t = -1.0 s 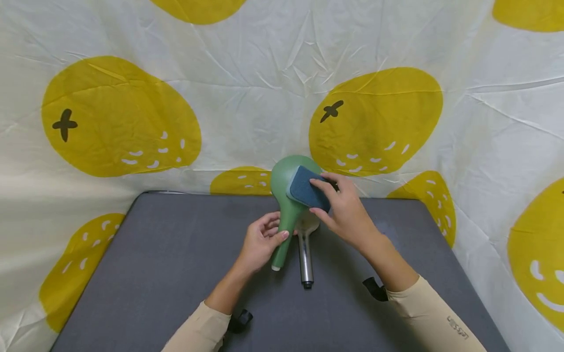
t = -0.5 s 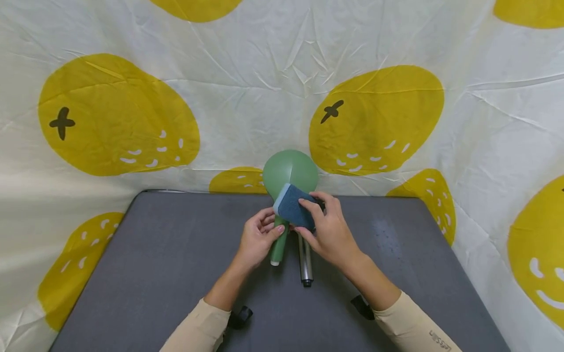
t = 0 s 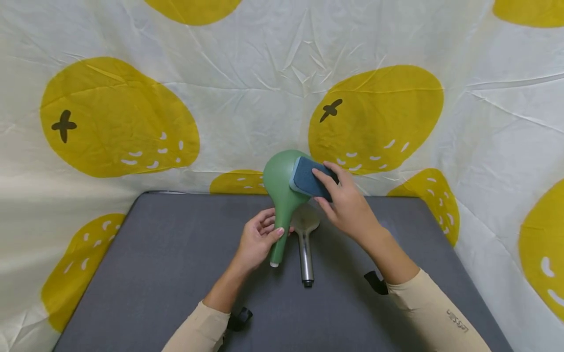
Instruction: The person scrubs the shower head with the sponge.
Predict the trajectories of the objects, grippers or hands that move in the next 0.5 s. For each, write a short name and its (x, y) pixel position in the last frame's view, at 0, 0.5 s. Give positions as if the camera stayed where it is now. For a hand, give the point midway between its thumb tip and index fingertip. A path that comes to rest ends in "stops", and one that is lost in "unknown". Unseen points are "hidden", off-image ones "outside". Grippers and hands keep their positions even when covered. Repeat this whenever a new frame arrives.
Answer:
blue sponge: (312, 179) (324, 157)
right hand: (320, 185) (334, 163)

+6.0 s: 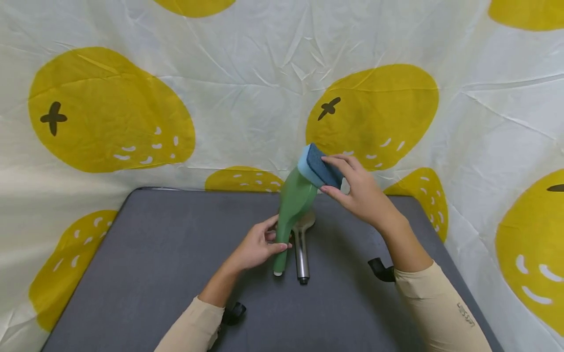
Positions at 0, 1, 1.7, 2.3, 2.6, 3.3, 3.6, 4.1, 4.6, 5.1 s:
green shower head: (293, 203) (289, 215) (290, 205) (291, 211) (292, 211) (295, 207) (294, 205) (292, 210) (294, 208) (294, 202)
blue sponge: (320, 168) (302, 187) (288, 214) (310, 175) (308, 174) (293, 213) (293, 213) (301, 193) (310, 167) (292, 204)
right hand: (329, 175) (313, 197) (297, 224) (318, 184) (315, 184) (299, 223) (300, 223) (307, 201) (314, 177) (299, 211)

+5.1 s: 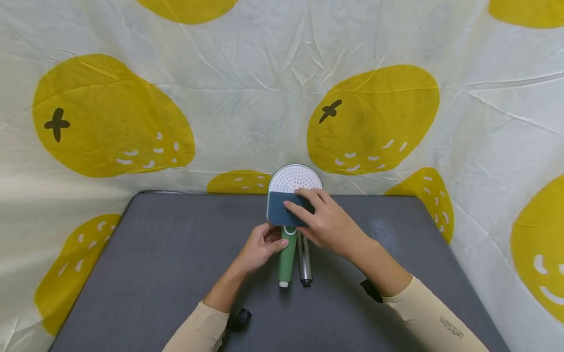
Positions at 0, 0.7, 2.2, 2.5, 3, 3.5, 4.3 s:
blue sponge: (290, 209) (302, 185) (299, 218) (302, 207) (316, 176) (311, 197) (309, 193)
right hand: (296, 217) (308, 193) (305, 229) (309, 217) (322, 185) (317, 205) (320, 199)

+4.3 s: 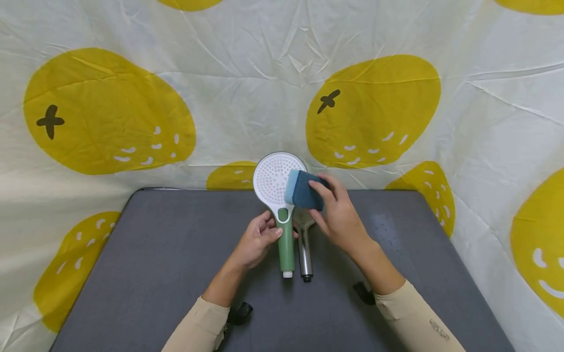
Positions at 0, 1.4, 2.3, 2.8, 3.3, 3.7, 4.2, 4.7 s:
blue sponge: (306, 191) (312, 175) (321, 186) (326, 178) (326, 188) (326, 177) (330, 175) (333, 178)
left hand: (292, 223) (292, 220) (286, 216) (281, 218) (276, 211) (274, 212) (278, 210) (283, 213)
right hand: (317, 197) (323, 183) (328, 191) (339, 182) (336, 190) (339, 179) (341, 182) (342, 184)

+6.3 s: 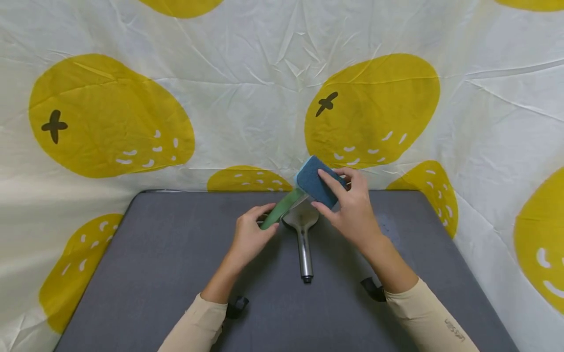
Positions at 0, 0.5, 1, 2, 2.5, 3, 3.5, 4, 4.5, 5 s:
green shower head: (285, 203) (294, 200) (298, 199) (290, 199) (271, 190) (269, 189) (267, 193) (266, 194) (267, 196) (271, 193)
blue sponge: (320, 182) (296, 202) (295, 196) (301, 200) (298, 219) (317, 212) (338, 209) (343, 211) (344, 213) (332, 214)
left hand: (283, 215) (288, 216) (291, 217) (285, 215) (274, 206) (271, 207) (272, 208) (267, 200) (267, 198) (270, 195)
right hand: (322, 191) (299, 211) (299, 203) (305, 208) (303, 228) (323, 219) (345, 215) (351, 216) (352, 218) (341, 221)

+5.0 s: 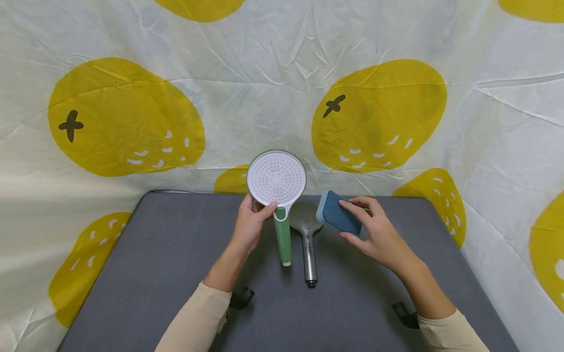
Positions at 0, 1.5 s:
green shower head: (279, 193) (293, 177)
blue sponge: (339, 213) (307, 198)
left hand: (277, 194) (286, 172)
right hand: (348, 220) (316, 206)

